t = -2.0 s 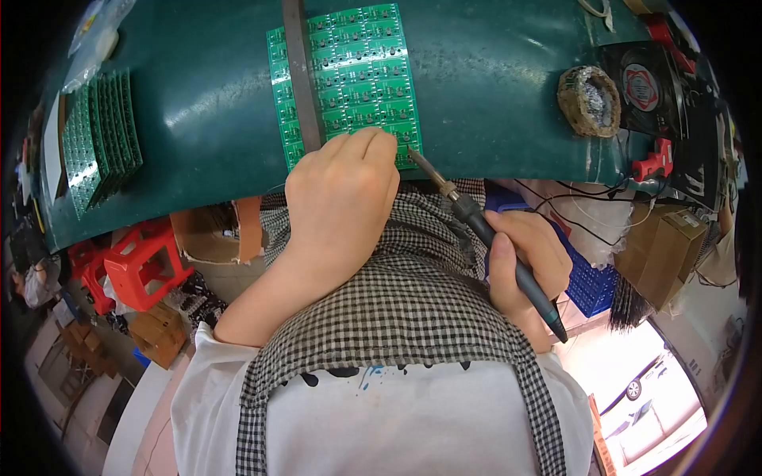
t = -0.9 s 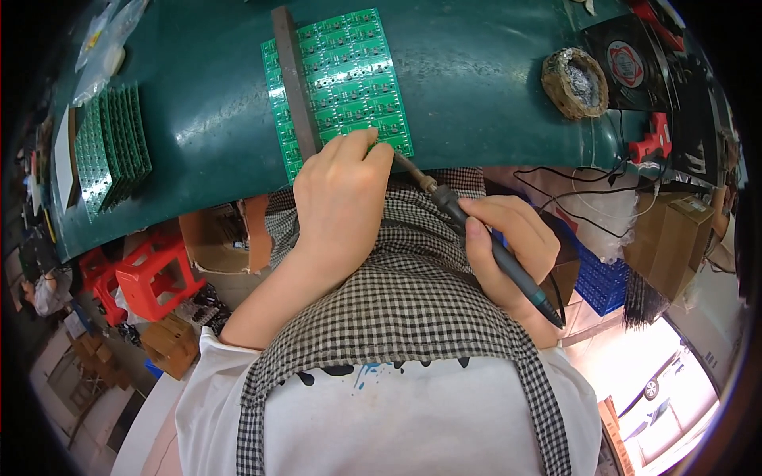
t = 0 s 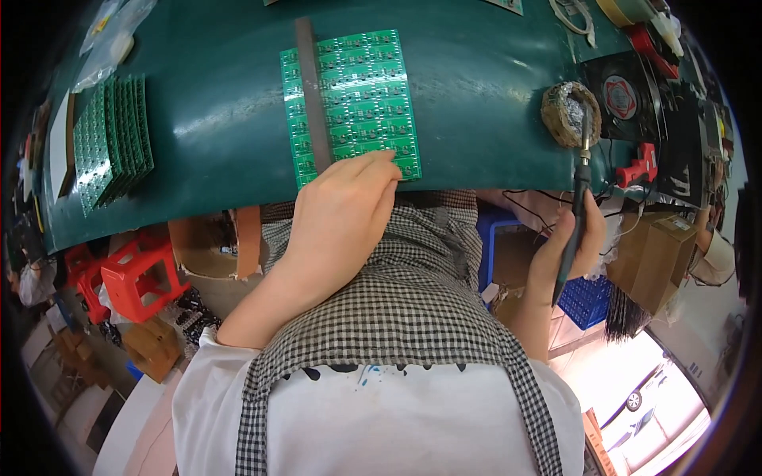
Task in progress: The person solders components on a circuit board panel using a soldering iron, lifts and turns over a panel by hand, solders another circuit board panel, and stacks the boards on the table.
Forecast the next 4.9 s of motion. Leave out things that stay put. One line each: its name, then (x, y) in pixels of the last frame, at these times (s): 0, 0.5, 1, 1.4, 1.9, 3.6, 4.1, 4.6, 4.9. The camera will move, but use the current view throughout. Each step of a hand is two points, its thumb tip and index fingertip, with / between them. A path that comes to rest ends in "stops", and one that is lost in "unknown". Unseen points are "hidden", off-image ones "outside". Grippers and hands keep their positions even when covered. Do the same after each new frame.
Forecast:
soldering iron: (581, 196) (479, 121) (430, 85) (427, 86) (426, 89) (444, 109) (436, 109) (437, 117) (442, 122)
left hand: (383, 183)/(385, 174) (300, 59)/(294, 56) (338, 51)/(332, 52) (341, 55)/(336, 54) (338, 52)/(332, 58) (348, 66)/(334, 63) (342, 72)/(333, 72) (346, 79)/(344, 74) (345, 86)/(340, 84)
right hand: (569, 208)/(588, 191) (490, 133)/(492, 105) (435, 80)/(430, 65) (432, 82)/(427, 68) (433, 83)/(424, 70) (447, 104)/(443, 86) (436, 104)/(431, 83) (439, 117)/(433, 97) (446, 123)/(441, 103)

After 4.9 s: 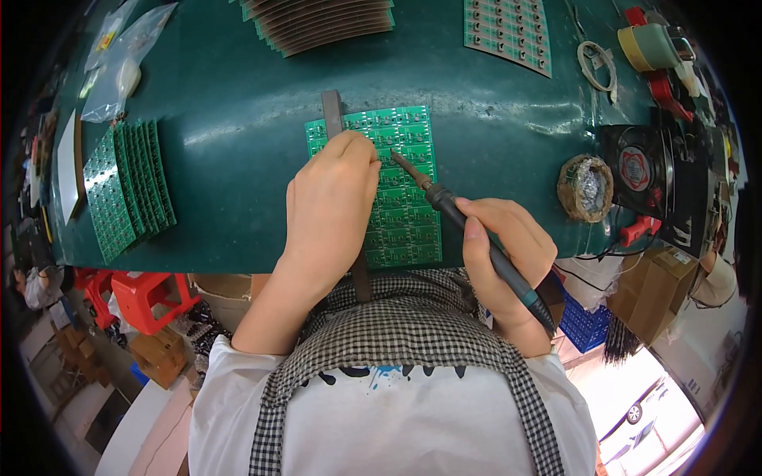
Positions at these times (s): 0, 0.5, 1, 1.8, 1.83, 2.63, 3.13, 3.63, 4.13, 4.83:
soldering iron: (466, 223) (459, 229) (477, 244) (478, 259) (474, 257) (464, 265) (459, 270) (467, 286) (461, 289) (464, 307)
left hand: (370, 164)/(366, 160) (365, 170)/(364, 159) (369, 175)/(368, 169) (374, 186)/(369, 183) (375, 186)/(370, 183) (375, 197)/(373, 191) (373, 203)/(372, 200) (380, 221)/(375, 213) (376, 223)/(376, 221) (380, 243)/(376, 245)
right hand: (468, 221)/(467, 205) (460, 225)/(458, 210) (486, 246)/(486, 228) (491, 266)/(491, 247) (481, 259)/(479, 242) (472, 266)/(469, 247) (461, 269)/(460, 254) (472, 284)/(471, 270) (462, 287)/(462, 272) (472, 307)/(471, 291)

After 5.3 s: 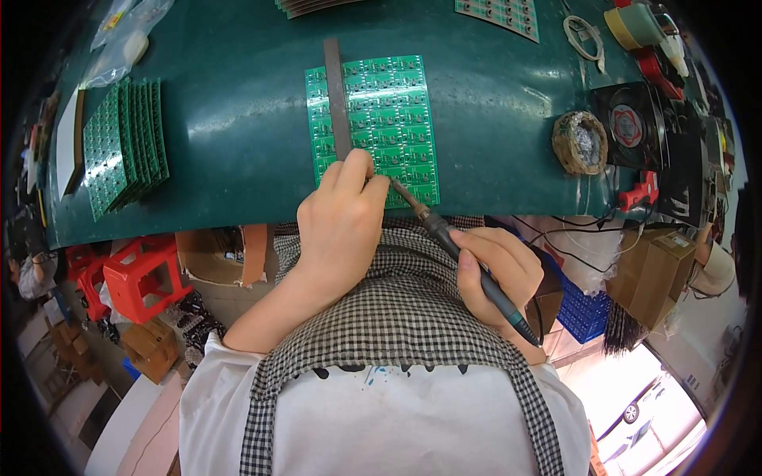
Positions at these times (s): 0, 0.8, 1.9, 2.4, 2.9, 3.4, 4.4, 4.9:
soldering iron: (460, 252) (459, 253) (462, 269) (465, 271) (459, 268) (470, 275) (598, 239) (468, 270)
left hand: (373, 198)/(373, 192) (372, 200)/(372, 194) (373, 204)/(372, 199) (375, 212)/(379, 209) (379, 202)/(376, 199) (380, 210)/(378, 200) (367, 208)/(367, 205) (380, 201)/(377, 197)
right hand: (462, 250)/(460, 233) (460, 252)/(459, 233) (464, 268)/(463, 250) (470, 270)/(470, 255) (461, 266)/(462, 250) (472, 276)/(474, 263) (585, 247)/(596, 237) (476, 276)/(476, 263)

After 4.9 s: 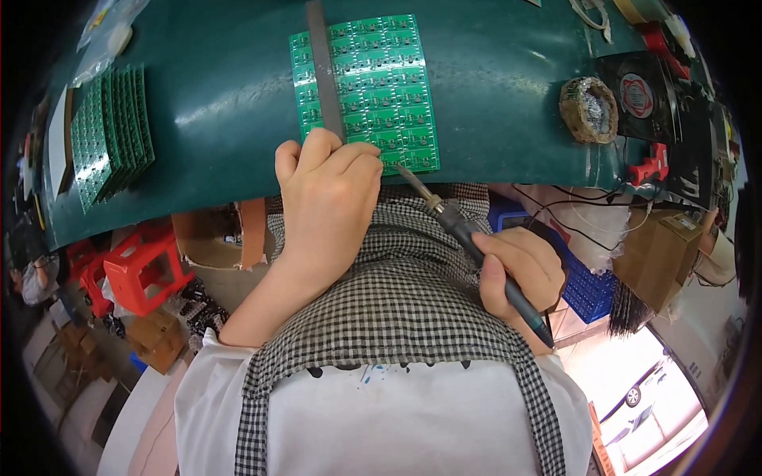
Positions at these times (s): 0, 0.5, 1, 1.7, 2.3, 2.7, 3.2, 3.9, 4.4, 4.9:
soldering iron: (473, 245) (466, 246) (467, 251) (520, 199) (364, 80) (497, 92) (559, 115) (580, 163) (562, 158) (557, 155)
dark metal bar: (329, 100) (329, 100) (329, 100) (329, 100) (321, 93) (435, 89) (544, 83) stops
green circuit board panel with switches: (364, 95) (364, 95) (364, 95) (364, 95) (364, 95) (364, 95) (354, 99) (383, 205) (358, 192) (358, 187)
thin solder wire: hidden hidden (255, 137) (266, 129) (295, 135) (288, 126) (287, 122) hidden hidden hidden
left hand: (375, 171)/(372, 167) (379, 168)/(379, 164) (253, 144)/(247, 143) (266, 117)/(270, 115) (297, 119)/(285, 140) (288, 115)/(285, 115) (303, 119)/(294, 105) (289, 202)/(278, 188) (300, 180)/(282, 164) (305, 174)/(288, 159)
right hand: (483, 251)/(482, 237) (474, 252)/(473, 237) (476, 262)/(476, 246) (498, 243)/(506, 206) (328, 116)/(343, 99) (446, 95)/(470, 90) (515, 117)/(529, 104) (486, 192)/(533, 203) (451, 194)/(506, 195) (447, 195)/(497, 194)

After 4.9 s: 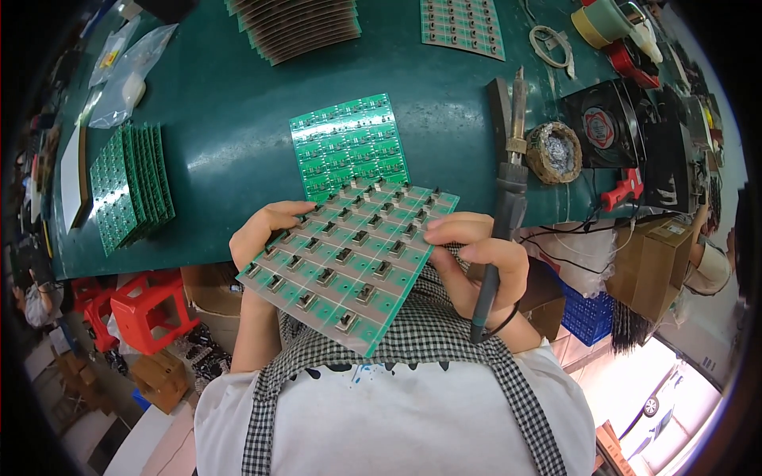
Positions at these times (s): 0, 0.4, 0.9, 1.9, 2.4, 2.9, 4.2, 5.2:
soldering iron: (508, 208) (514, 212) (514, 207) (519, 203) (520, 201) (518, 198) (499, 181) (496, 187)
green circuit board panel with switches: (351, 251) (353, 256) (359, 246) (361, 245) (359, 247) (351, 252) (348, 222) (344, 225)
left hand: (309, 237)/(294, 224) (307, 240)/(292, 228) (303, 239)/(286, 237) (305, 234)/(289, 234) (317, 233)/(296, 222) (313, 233)/(297, 218) (316, 207)/(303, 195) (316, 213)/(311, 182)
right hand: (422, 251)/(456, 248) (434, 252)/(467, 247) (437, 242)/(467, 241) (447, 232)/(472, 227) (440, 235)/(471, 229) (430, 239)/(462, 235) (422, 219)/(447, 204) (421, 220)/(441, 202)

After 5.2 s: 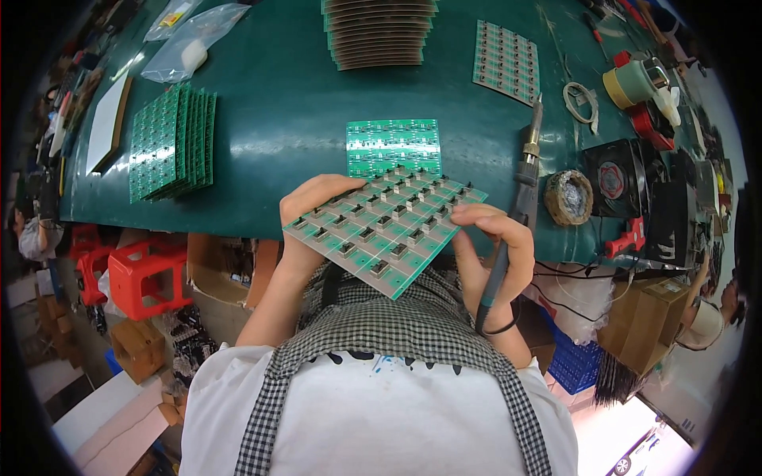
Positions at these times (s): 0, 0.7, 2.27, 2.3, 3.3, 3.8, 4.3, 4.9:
soldering iron: (522, 212) (536, 204) (530, 204) (532, 204) (530, 204) (533, 203) (535, 202) (526, 198)
green circuit board panel with switches: (387, 221) (369, 235) (380, 247) (380, 246) (379, 242) (384, 245) (379, 234) (411, 246)
left hand: (356, 210)/(358, 181) (336, 208)/(339, 180) (342, 229)/(329, 203) (344, 229)/(328, 205) (343, 216)/(332, 202) (349, 215)/(336, 201) (352, 211)/(338, 195) (357, 223)/(343, 209)
right hand: (453, 232)/(476, 216) (462, 222)/(493, 206) (473, 217)/(494, 199) (473, 217)/(495, 200) (471, 218)/(494, 197) (474, 219)/(497, 200) (474, 219)/(501, 202) (480, 209)/(494, 192)

